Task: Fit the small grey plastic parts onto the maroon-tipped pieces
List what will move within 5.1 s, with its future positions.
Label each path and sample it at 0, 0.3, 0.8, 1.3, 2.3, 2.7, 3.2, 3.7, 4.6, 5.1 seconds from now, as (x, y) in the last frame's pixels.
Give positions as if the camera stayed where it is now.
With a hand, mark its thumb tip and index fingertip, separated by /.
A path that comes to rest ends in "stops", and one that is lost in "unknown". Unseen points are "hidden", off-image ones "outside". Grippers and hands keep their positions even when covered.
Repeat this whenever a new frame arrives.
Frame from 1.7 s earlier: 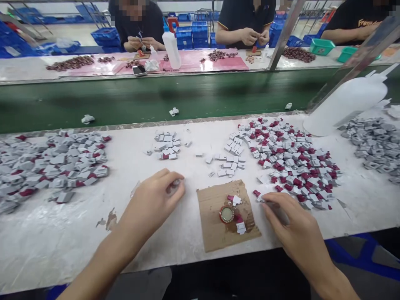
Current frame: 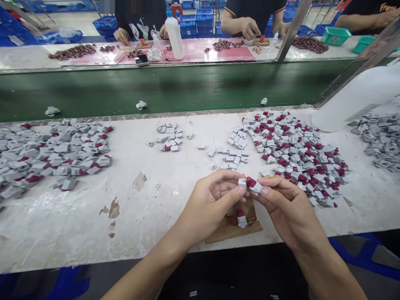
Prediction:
maroon-tipped grey piece: (254, 185) (248, 190) (211, 94) (94, 101) stops
maroon-tipped grey piece: (264, 101) (264, 101) (264, 101) (238, 89) (251, 209) (235, 210) (240, 207) (260, 184) (227, 122) (203, 92)
maroon-tipped grey piece: hidden hidden hidden (299, 92) (299, 92) (299, 92) (299, 92) (299, 92) (299, 92) (238, 93)
small grey plastic part: hidden hidden hidden hidden (194, 184) (195, 190) (208, 185) (244, 180) hidden hidden
left hand: (249, 186)/(247, 182) (249, 192)/(251, 188) (212, 108)/(211, 105) (199, 115)/(201, 110) (195, 184)/(194, 185) (194, 192)/(198, 188) (211, 189)/(217, 183) (252, 186)/(248, 178) (229, 135)/(228, 134) (205, 104)/(203, 102)
right hand: (260, 187)/(259, 186) (252, 190)/(251, 189) (252, 106)/(252, 103) (242, 108)/(233, 105) (258, 212)/(255, 213) (245, 214)/(238, 217) (249, 206)/(246, 206) (267, 183)/(266, 179) (249, 128)/(246, 123) (234, 102)/(235, 100)

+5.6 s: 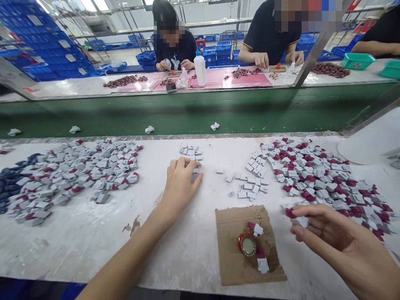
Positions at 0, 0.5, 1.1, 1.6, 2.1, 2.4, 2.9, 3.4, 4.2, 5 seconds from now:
maroon-tipped grey piece: (297, 218) (304, 249) (304, 247) (270, 263) (271, 267) (281, 252) (281, 248) (291, 229) (234, 126) (210, 134)
maroon-tipped grey piece: hidden (349, 141) (349, 141) (349, 141) (349, 141) (349, 141) (349, 141) (349, 141) (254, 125) (279, 247)
small grey plastic part: hidden (206, 163) (214, 203) (232, 220) (236, 218) (255, 221) (264, 225) (260, 217) hidden hidden
left hand: (198, 173)/(201, 169) (207, 165)/(207, 163) (215, 206)/(218, 204) (239, 223)/(236, 217) (242, 223)/(241, 217) (263, 227)/(260, 219) (275, 233)/(274, 224) (270, 223)/(270, 222) (236, 124)/(232, 121) (190, 177)/(196, 170)
right hand: (292, 229)/(291, 215) (295, 241)/(288, 231) (301, 247)/(295, 241) (271, 258)/(267, 263) (274, 255)/(271, 257) (286, 232)/(288, 230) (280, 230)/(282, 230) (271, 222)/(271, 224) (249, 124)/(252, 121) (289, 254)/(286, 244)

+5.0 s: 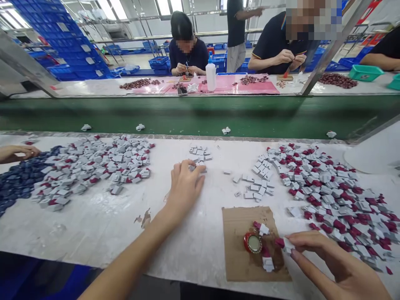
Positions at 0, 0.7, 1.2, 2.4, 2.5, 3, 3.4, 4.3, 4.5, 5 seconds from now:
maroon-tipped grey piece: (284, 244) (270, 249) (269, 249) (272, 250) (273, 249) (296, 227) (294, 232) (229, 132) (227, 128) (214, 131)
maroon-tipped grey piece: (331, 134) (331, 134) (331, 134) (331, 134) (331, 134) (331, 134) (331, 134) (244, 130) (240, 128) (273, 214)
small grey plastic part: hidden (221, 206) (221, 209) (210, 210) (212, 213) (266, 216) (271, 218) hidden hidden hidden
left hand: (198, 175)/(204, 169) (217, 207)/(227, 207) (216, 206)/(216, 202) (212, 213)/(212, 207) (214, 215)/(214, 212) (279, 228)/(276, 215) (283, 228)/(277, 218) (226, 136)/(225, 134) (225, 129)/(224, 128) (207, 161)/(211, 159)
right hand: (294, 253)/(291, 244) (275, 253)/(269, 253) (277, 254)/(269, 255) (275, 254)/(269, 256) (276, 254)/(271, 257) (296, 223)/(296, 220) (294, 228)/(291, 223) (243, 133)/(244, 128) (235, 128)/(236, 127) (284, 226)/(282, 220)

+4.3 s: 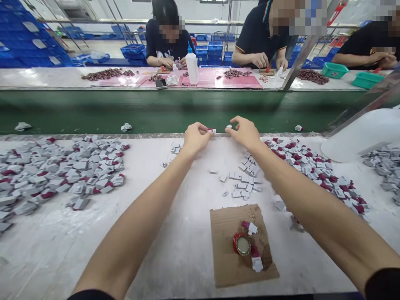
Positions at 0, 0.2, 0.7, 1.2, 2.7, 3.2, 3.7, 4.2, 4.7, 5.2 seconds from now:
maroon-tipped grey piece: (212, 131) (211, 126) (109, 128) stops
maroon-tipped grey piece: (229, 127) (225, 126) (262, 218) (261, 254) (274, 234) (281, 234) (264, 214) (210, 120) (204, 124) (204, 124)
maroon-tipped grey piece: (298, 127) (298, 127) (298, 127) (298, 127) (298, 127) (298, 127) (298, 127) (222, 121) (271, 176) (288, 242)
small grey plastic part: hidden hidden (192, 160) (201, 197) (241, 214) (251, 212) (241, 201) hidden hidden hidden
left hand: (211, 134)/(210, 132) (210, 127)/(209, 126) (191, 162)/(195, 160) (201, 198)/(207, 196) (251, 220)/(247, 206) (259, 219)/(257, 211) (248, 205)/(249, 200) (213, 121)/(207, 119) (195, 146)/(197, 142) (190, 162)/(192, 160)
right hand: (228, 130)/(229, 125) (220, 125)/(221, 124) (272, 225)/(270, 219) (265, 260)/(260, 258) (272, 222)/(267, 215) (273, 222)/(270, 216) (251, 203)/(247, 201) (214, 121)/(218, 117) (274, 179)/(270, 174) (287, 246)/(281, 232)

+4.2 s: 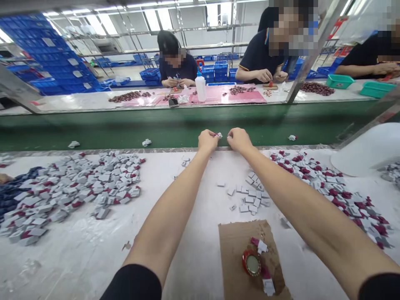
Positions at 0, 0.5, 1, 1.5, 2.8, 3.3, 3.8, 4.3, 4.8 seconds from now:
maroon-tipped grey piece: (219, 135) (150, 148) stops
maroon-tipped grey piece: (229, 135) (279, 190) (298, 259) (282, 270) (287, 238) (270, 237) (213, 167) (222, 140) (213, 148)
maroon-tipped grey piece: (292, 137) (292, 137) (292, 137) (292, 137) (292, 137) (292, 137) (223, 138) (246, 152) (324, 269)
small grey plastic part: hidden hidden (200, 171) (206, 198) (267, 230) (261, 231) hidden hidden hidden
left hand: (221, 135)/(216, 133) (205, 158)/(207, 154) (200, 174)/(202, 172) (205, 201)/(210, 197) (276, 240)/(273, 229) (273, 240)/(271, 232) (212, 165)/(214, 161) (226, 139)/(222, 138) (200, 167)/(203, 163)
right hand: (222, 134)/(226, 130) (281, 193)/(278, 188) (300, 265)/(293, 250) (286, 271)/(276, 258) (293, 234)/(291, 233) (276, 236)/(275, 235) (218, 139)/(219, 133) (242, 151)/(241, 148) (333, 280)/(323, 258)

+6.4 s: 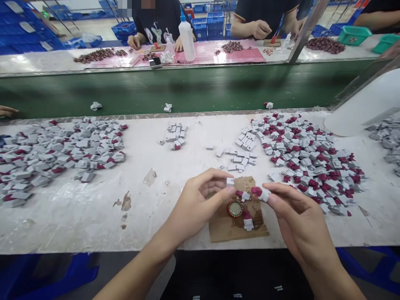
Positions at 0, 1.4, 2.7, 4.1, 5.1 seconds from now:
maroon-tipped grey piece: (261, 193) (214, 104) (191, 103) stops
maroon-tipped grey piece: (269, 105) (238, 105) (241, 207) (252, 184) hidden
maroon-tipped grey piece: hidden hidden (298, 99) (298, 99) (249, 95)
small grey plastic part: hidden hidden (206, 174) (245, 183) hidden
left hand: (236, 187)/(235, 180) (215, 105)/(213, 105) (205, 178)/(211, 174) (252, 187)/(255, 185) (220, 109)/(221, 100)
right hand: (265, 193)/(263, 187) (233, 100)/(237, 96) (250, 220)/(240, 212) (257, 187)/(253, 182) (244, 100)/(247, 102)

